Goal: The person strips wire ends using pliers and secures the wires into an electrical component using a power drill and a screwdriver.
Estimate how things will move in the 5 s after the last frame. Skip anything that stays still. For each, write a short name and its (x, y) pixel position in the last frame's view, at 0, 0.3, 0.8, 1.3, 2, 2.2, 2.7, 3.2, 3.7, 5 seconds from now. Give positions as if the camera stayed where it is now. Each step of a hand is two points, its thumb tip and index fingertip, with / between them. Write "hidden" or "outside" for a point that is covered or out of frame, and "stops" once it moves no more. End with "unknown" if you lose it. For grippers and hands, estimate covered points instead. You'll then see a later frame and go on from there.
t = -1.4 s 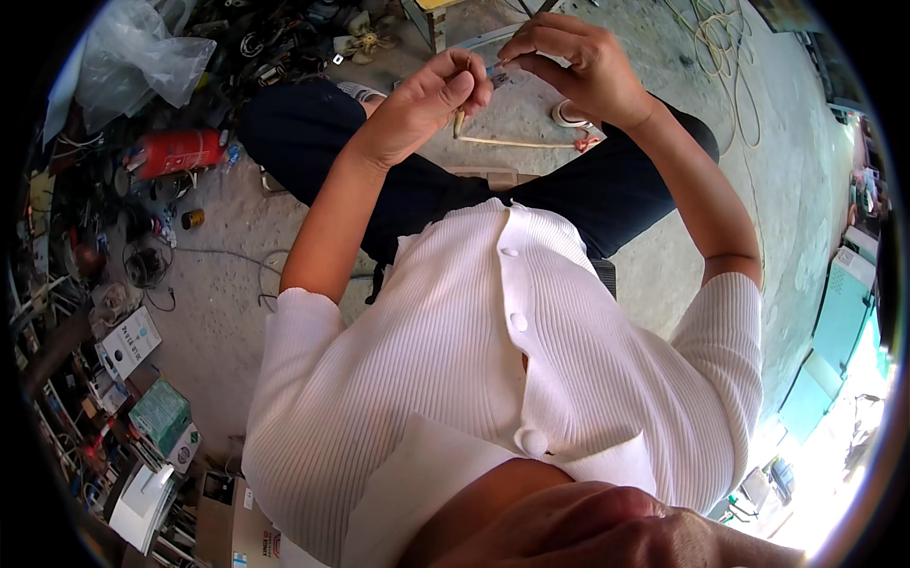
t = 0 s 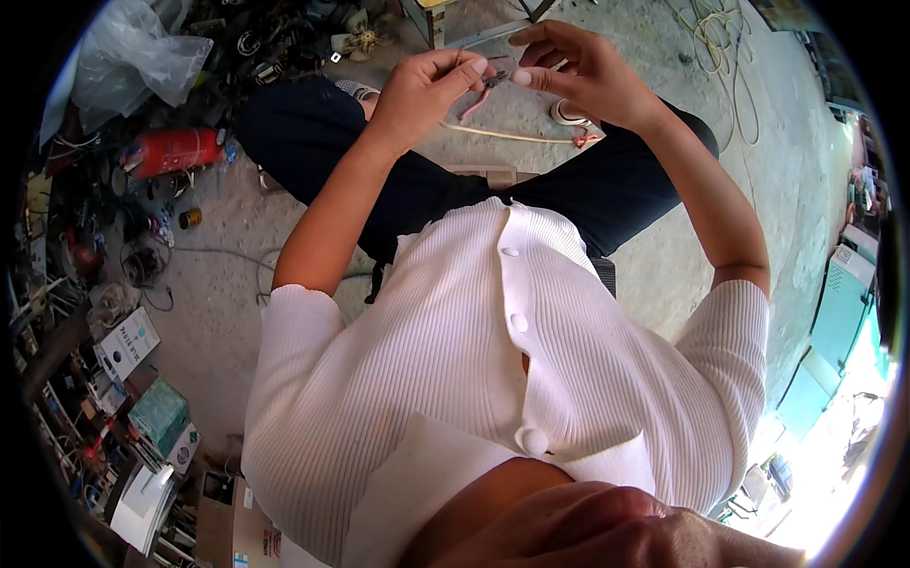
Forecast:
cream electrical cable with colored wire ends: (464, 129) (464, 140) (461, 141) (486, 122) (459, 143) (459, 142) (482, 122) (460, 141) stops
left hand: (486, 71)/(491, 73) (484, 67)/(500, 83) (491, 83)/(504, 95) (490, 89)/(492, 76) (480, 74)/(495, 91) (487, 77)/(501, 94) (489, 89)/(489, 74) (477, 73)/(488, 90) (484, 78)/(499, 96) (497, 87)/(505, 93)
right hand: (521, 72)/(511, 52) (543, 73)/(507, 55) (550, 78)/(508, 66) (515, 84)/(515, 96) (540, 75)/(506, 62) (544, 74)/(508, 64) (510, 84)/(505, 77) (524, 70)/(501, 57) (536, 73)/(504, 65) (532, 81)/(526, 74)

